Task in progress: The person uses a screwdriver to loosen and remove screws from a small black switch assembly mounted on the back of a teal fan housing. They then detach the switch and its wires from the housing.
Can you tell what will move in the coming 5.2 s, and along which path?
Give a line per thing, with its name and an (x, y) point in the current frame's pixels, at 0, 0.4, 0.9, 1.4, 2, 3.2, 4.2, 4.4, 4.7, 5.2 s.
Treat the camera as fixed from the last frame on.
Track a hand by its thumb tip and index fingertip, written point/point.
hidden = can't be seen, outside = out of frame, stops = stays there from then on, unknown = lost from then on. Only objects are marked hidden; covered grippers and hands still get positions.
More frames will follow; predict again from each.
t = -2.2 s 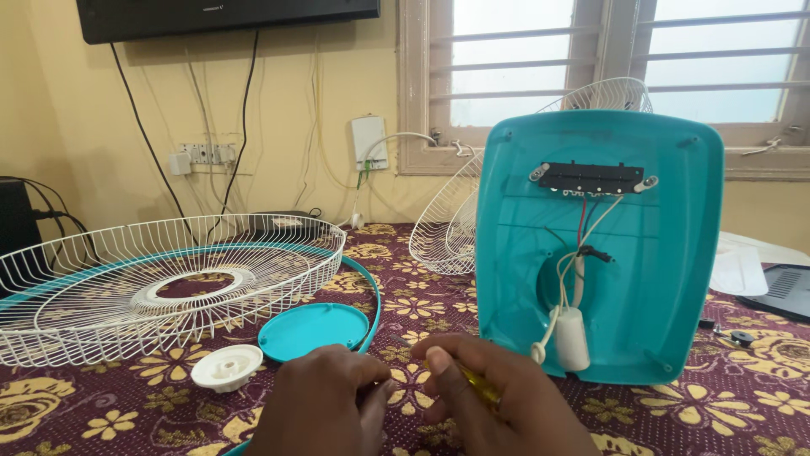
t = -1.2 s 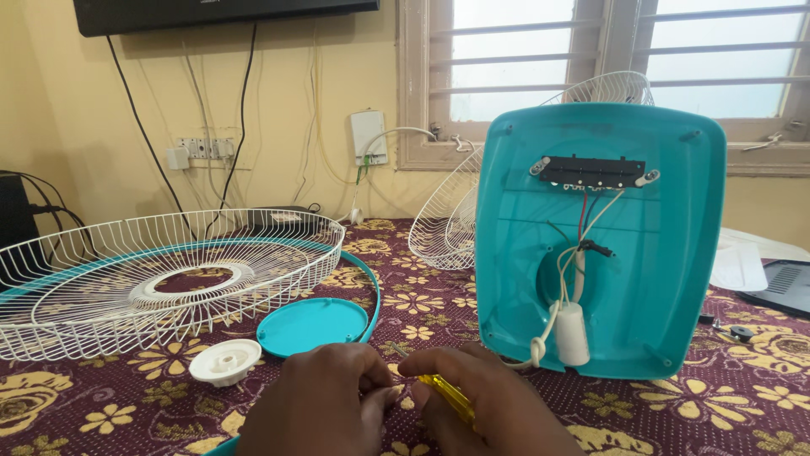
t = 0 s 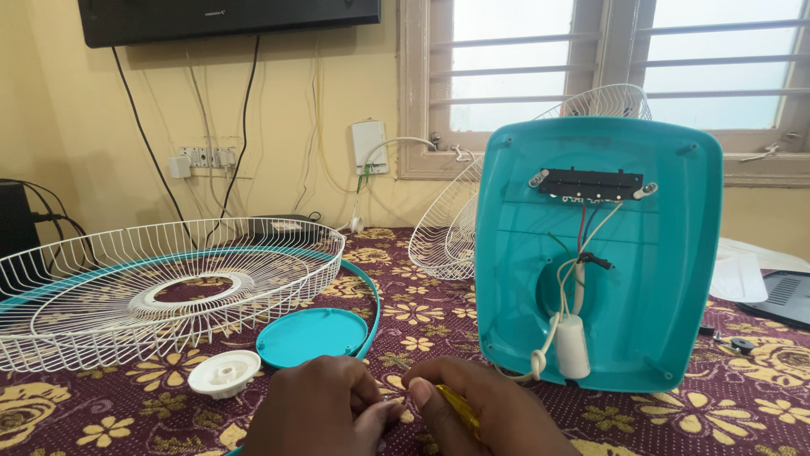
yellow-handled screwdriver: (452, 400) (451, 398) (450, 398) (453, 396) (451, 393) (699, 337) (749, 322) (747, 316) (749, 326) (767, 206)
left hand: (393, 414)/(367, 414) (383, 412)/(367, 410) (382, 408)/(370, 408) (391, 413)/(371, 412) (394, 412)/(370, 407) (374, 379)/(348, 370) (665, 213)/(634, 193) (668, 213)/(643, 179) (624, 247)/(596, 201) (612, 272)/(585, 197)
right hand: (414, 388)/(411, 384) (417, 386)/(415, 387) (416, 387)/(412, 389) (419, 385)/(417, 382) (426, 397)/(425, 388) (758, 329)/(718, 326) (804, 312)/(756, 307) (800, 312)/(752, 303) outside/(770, 317) (760, 207)/(757, 197)

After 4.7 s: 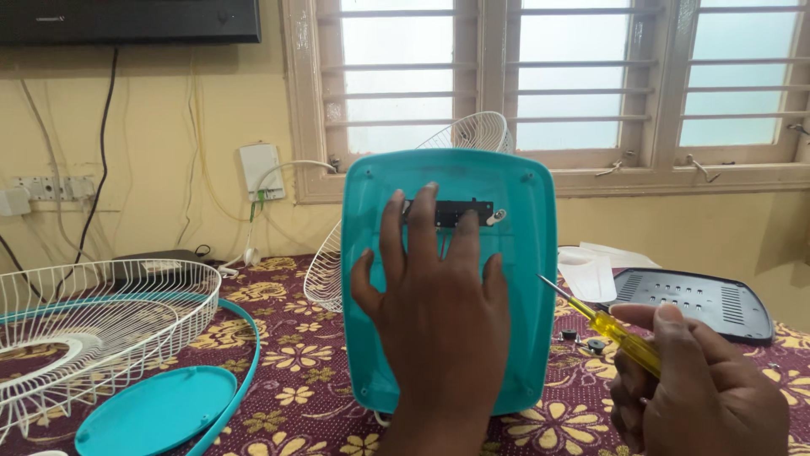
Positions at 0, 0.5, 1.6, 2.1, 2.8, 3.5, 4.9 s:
yellow-handled screwdriver: (607, 327) (605, 221) (566, 255) (564, 258) (562, 261) (561, 264) (577, 211)
left hand: (495, 263)/(467, 218) (487, 289)/(457, 216) (481, 298)/(460, 217) (486, 301)/(459, 213) (485, 303)/(457, 220) (486, 312)/(459, 222) (470, 303)/(462, 224)
right hand: (667, 313)/(623, 317) (598, 223)/(599, 213) (545, 265)/(558, 244) (543, 267)/(561, 239) (543, 272)/(558, 243) (542, 278)/(554, 250) (539, 188)/(541, 206)

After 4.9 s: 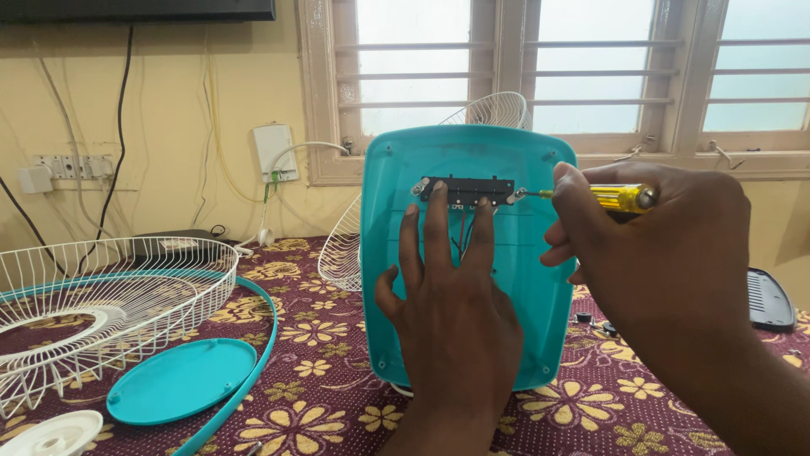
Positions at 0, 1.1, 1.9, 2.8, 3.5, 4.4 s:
right hand: (560, 173)/(561, 192) (557, 182)/(560, 190) (561, 183)/(558, 191) (557, 182)/(564, 179) (556, 185)/(564, 182) (554, 190)/(558, 192)

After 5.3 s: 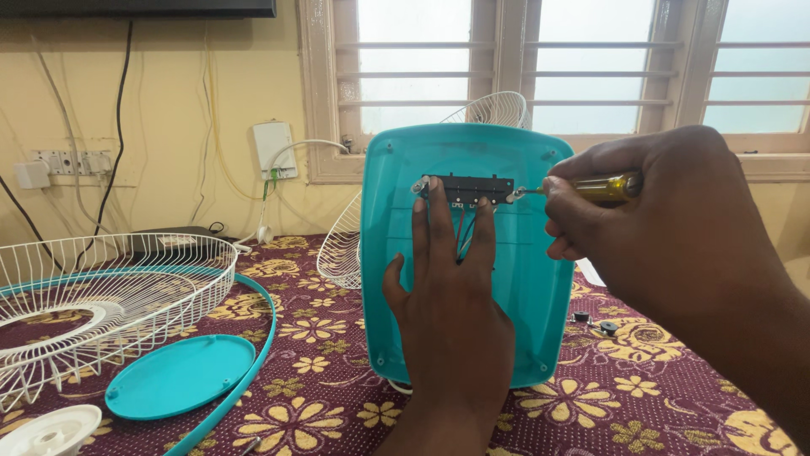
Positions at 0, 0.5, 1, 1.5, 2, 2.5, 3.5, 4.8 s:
yellow-handled screwdriver: (586, 189) (584, 189) (583, 193) (582, 196) (581, 211) (606, 163) (599, 198) (599, 195)
left hand: (471, 288)/(481, 204) (471, 289)/(482, 205) (470, 290)/(482, 204) (467, 290)/(479, 205) (469, 290)/(481, 205) (480, 285)/(473, 198) (509, 296)/(504, 205) (502, 213)/(481, 170)
right hand: (552, 194)/(561, 190) (557, 202)/(564, 188) (548, 206)/(557, 191) (542, 210)/(551, 190) (549, 224)/(539, 219) (621, 141)/(613, 160) (575, 199)/(597, 206) (569, 189)/(585, 190)

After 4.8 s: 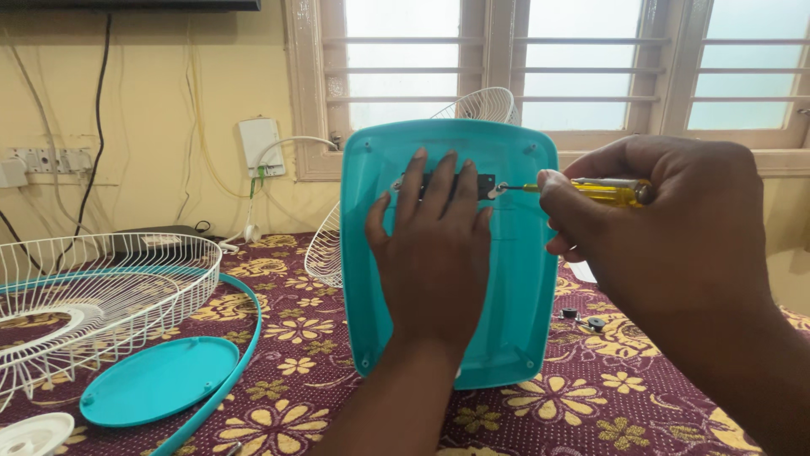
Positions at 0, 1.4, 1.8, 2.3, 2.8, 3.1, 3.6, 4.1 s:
yellow-handled screwdriver: (583, 190) (576, 192) (574, 192) (567, 200) (576, 192) (572, 202) (652, 137) (590, 207)
left hand: (488, 209)/(467, 165) (482, 219)/(487, 182) stops
right hand: (553, 184)/(569, 185) (545, 195)/(560, 195) (545, 195)/(557, 196) (533, 209)/(551, 190) (553, 213)/(546, 197) (548, 216)/(535, 205) (603, 133)/(605, 121) (564, 203)/(572, 208)

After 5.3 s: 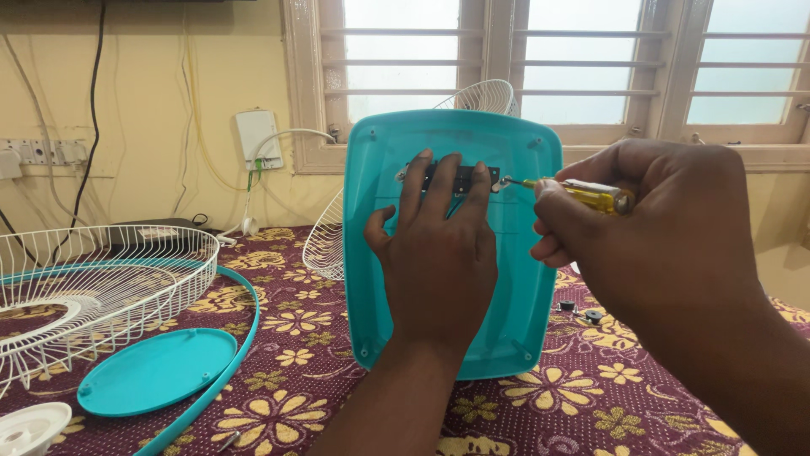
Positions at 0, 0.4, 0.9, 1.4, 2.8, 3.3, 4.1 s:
yellow-handled screwdriver: (577, 193) (573, 192) (581, 178) (585, 173) (574, 192) (631, 168) (581, 187)
left hand: (474, 223)/(479, 171) (475, 226)/(480, 172) (473, 226)/(479, 172) (476, 228)/(479, 172) (473, 230)/(480, 172) (479, 221)/(479, 171) (491, 199)/(476, 166)
right hand: (546, 193)/(556, 193) (546, 201)/(552, 187) (556, 197)/(561, 178) (552, 163)/(564, 183) (550, 212)/(536, 186) (588, 147)/(579, 156) (547, 183)/(561, 184)

